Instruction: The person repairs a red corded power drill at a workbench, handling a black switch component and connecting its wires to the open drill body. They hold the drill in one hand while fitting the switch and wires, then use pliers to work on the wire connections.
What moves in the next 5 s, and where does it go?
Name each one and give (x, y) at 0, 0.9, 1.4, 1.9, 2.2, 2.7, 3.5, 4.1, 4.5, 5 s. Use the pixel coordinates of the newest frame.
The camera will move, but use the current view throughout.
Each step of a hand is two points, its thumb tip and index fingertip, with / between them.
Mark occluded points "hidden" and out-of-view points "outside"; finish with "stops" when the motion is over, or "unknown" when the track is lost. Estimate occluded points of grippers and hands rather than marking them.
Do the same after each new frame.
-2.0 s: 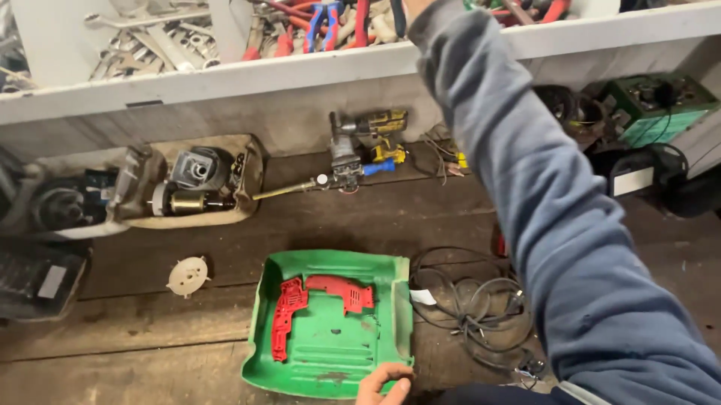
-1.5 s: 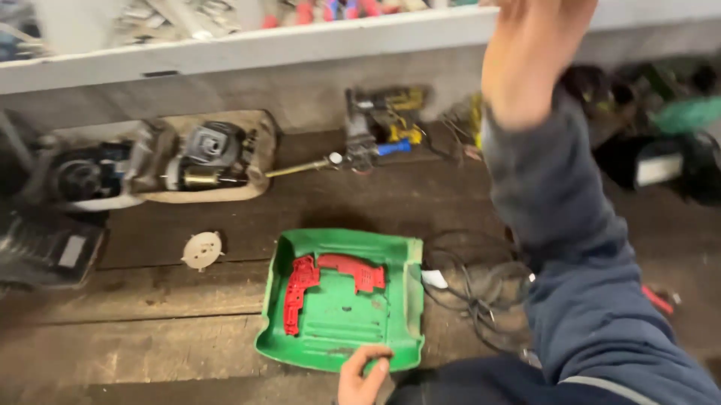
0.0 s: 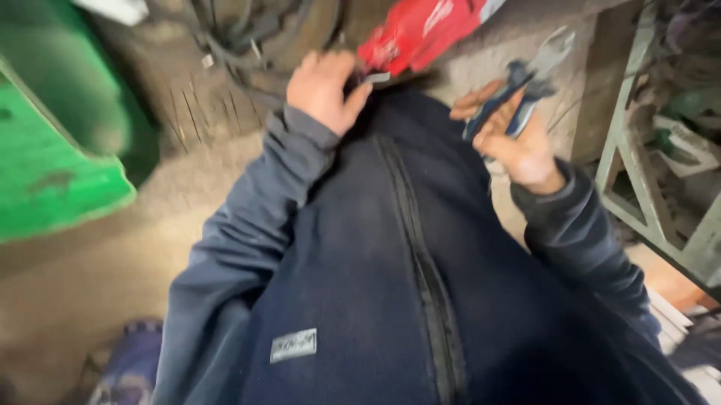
blue-grey handled cutting pliers: (523, 83) (403, 80) (468, 115) (476, 104) (411, 85) (392, 90) (385, 89) stops
left hand: (367, 91)/(360, 75) (356, 107)/(367, 104) (355, 108)/(366, 106) (351, 100)/(365, 91) (352, 104)/(365, 99) (355, 111)/(366, 106) stops
right hand: (482, 143)/(484, 96) (438, 62)/(409, 44) (468, 156)/(451, 107) (456, 120)/(453, 97) (440, 89)/(421, 56) (424, 71)/(406, 54) (410, 67)/(399, 51) (410, 70)/(405, 57) stops

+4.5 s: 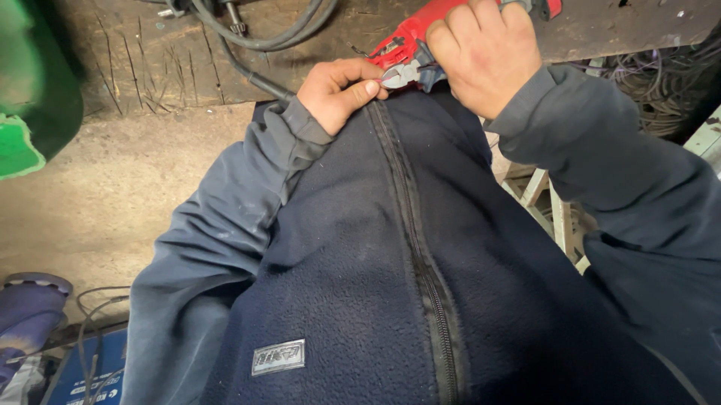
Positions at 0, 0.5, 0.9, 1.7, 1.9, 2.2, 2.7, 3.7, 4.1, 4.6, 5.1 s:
blue-grey handled cutting pliers: (420, 72) (420, 72) (421, 74) (458, 77) (431, 51) (405, 49) (399, 47) (405, 43) stops
left hand: (375, 86)/(387, 83) (375, 87)/(387, 84) (376, 88)/(388, 85) (369, 75)/(371, 66) (363, 75)/(364, 67) (365, 72)/(361, 67) (366, 68)/(358, 67) stops
right hand: (457, 57)/(454, 43) (456, 55)/(452, 43) (459, 59)/(462, 56) (485, 93)/(469, 36) (471, 45)/(448, 12) (438, 31)/(425, 13) (431, 30)/(420, 7) (436, 30)/outside (440, 29)/(421, 4) (441, 31)/(425, 9) (449, 31)/(432, 15)

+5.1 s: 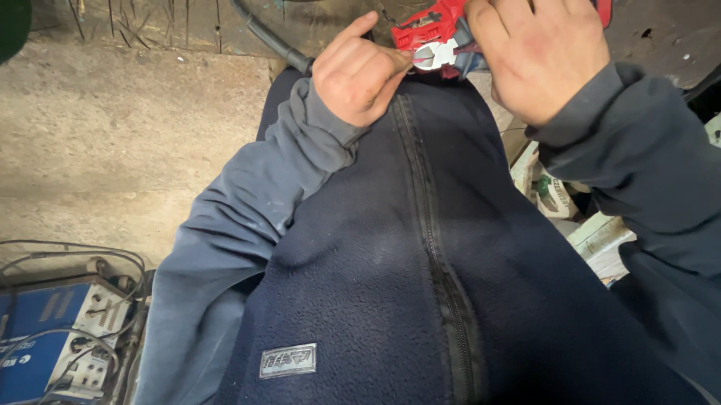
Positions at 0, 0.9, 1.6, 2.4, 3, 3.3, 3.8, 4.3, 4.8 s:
blue-grey handled cutting pliers: (456, 53) (457, 53) (459, 58) (457, 61) (487, 36) (550, 74) (478, 89) (461, 79) (461, 81)
left hand: (407, 63)/(402, 59) (406, 67)/(402, 62) (408, 68)/(405, 63) (408, 67)/(406, 64) (409, 67)/(404, 66) (409, 70)/(407, 60) (409, 77)/(402, 72) (407, 78)/(407, 70) (407, 82)/(408, 76)
right hand: (507, 43)/(494, 23) (497, 53)/(492, 28) (503, 53)/(498, 37) (503, 61)/(503, 47) (518, 50)/(512, 20) (535, 115)/(538, 55) (514, 89)/(507, 48) (501, 82)/(492, 43) (502, 81)/(493, 56)

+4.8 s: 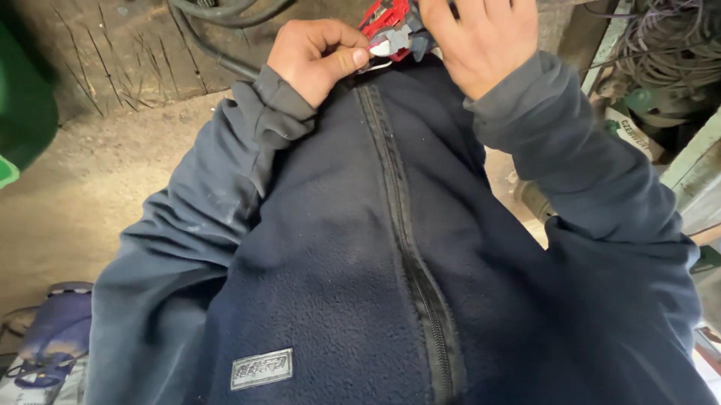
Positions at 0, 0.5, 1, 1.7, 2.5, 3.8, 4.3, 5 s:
blue-grey handled cutting pliers: (413, 37) (414, 40) (416, 39) (494, 122) (492, 130) (485, 3) outside outside
left hand: (364, 56)/(367, 50) (366, 58)/(370, 52) (366, 55)/(374, 51) (374, 63)/(380, 39) (426, 25)/(438, 11) outside outside outside
right hand: (459, 23)/outside (460, 25)/(440, 3) (454, 28)/(447, 5) (476, 146)/(478, 110) (475, 154)/(467, 129) (472, 39)/(506, 4) (498, 32)/outside (518, 25)/(541, 3)

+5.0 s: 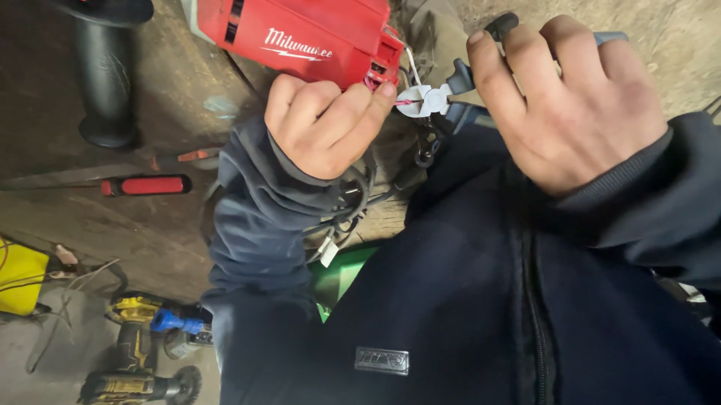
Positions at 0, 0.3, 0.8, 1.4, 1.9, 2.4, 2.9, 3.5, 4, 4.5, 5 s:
blue-grey handled cutting pliers: (462, 99) (459, 99) (457, 95) (453, 95) (446, 88) (446, 86) (435, 81) (570, 35) (487, 144) (497, 177) (525, 181)
left hand: (356, 113)/(390, 83) (356, 110)/(384, 86) (353, 106)/(386, 87) (349, 108)/(383, 87) (342, 106)/(376, 85) (347, 104)/(376, 85) (334, 106)/(362, 85) (350, 125)/(380, 106) (416, 180)/(437, 144) (441, 244)/(436, 236) (329, 212)/(316, 194)
right hand: (502, 82)/(484, 25) (505, 78)/(493, 33) (501, 82)/(480, 45) (505, 76)/(482, 43) (506, 70)/(485, 41) (504, 62)/(495, 38) (486, 45)/(471, 27) (575, 64)/(544, 17) (530, 150)/(493, 102) (534, 199)/(491, 151) (522, 228)/(511, 163)

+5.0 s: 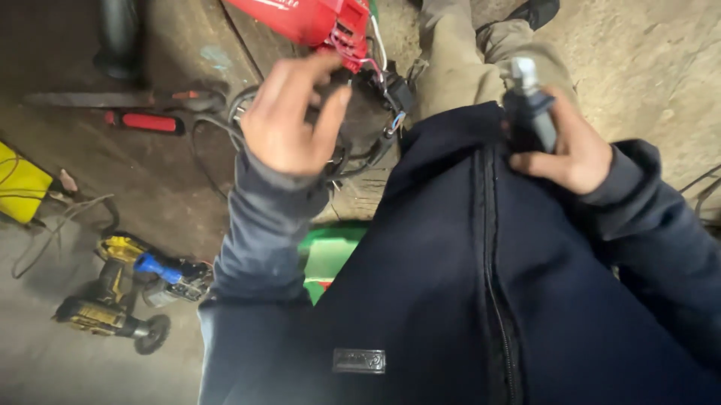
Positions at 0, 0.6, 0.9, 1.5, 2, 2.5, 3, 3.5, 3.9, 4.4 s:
blue-grey handled cutting pliers: (530, 113) (432, 54) (401, 69) (378, 72) (377, 76) (401, 95) (395, 92) (395, 104) (407, 110) (409, 113)
left hand: (343, 87)/(334, 59) (337, 62)/(341, 46) (321, 82)/(327, 60) (325, 90)/(326, 85) (324, 97)/(322, 71) (313, 95)/(329, 81) (323, 105)/(332, 95) (312, 97)/(328, 85) (311, 88)/(329, 73) (310, 93)/(330, 75)
right hand: (520, 161)/(519, 95) (469, 79)/(418, 46) (452, 67)/(401, 39) (405, 57)/(374, 29) (412, 70)/(377, 32) (448, 115)/(389, 55) (439, 100)/(384, 50) (445, 119)/(379, 66) (455, 121)/(386, 92) (456, 123)/(387, 99)

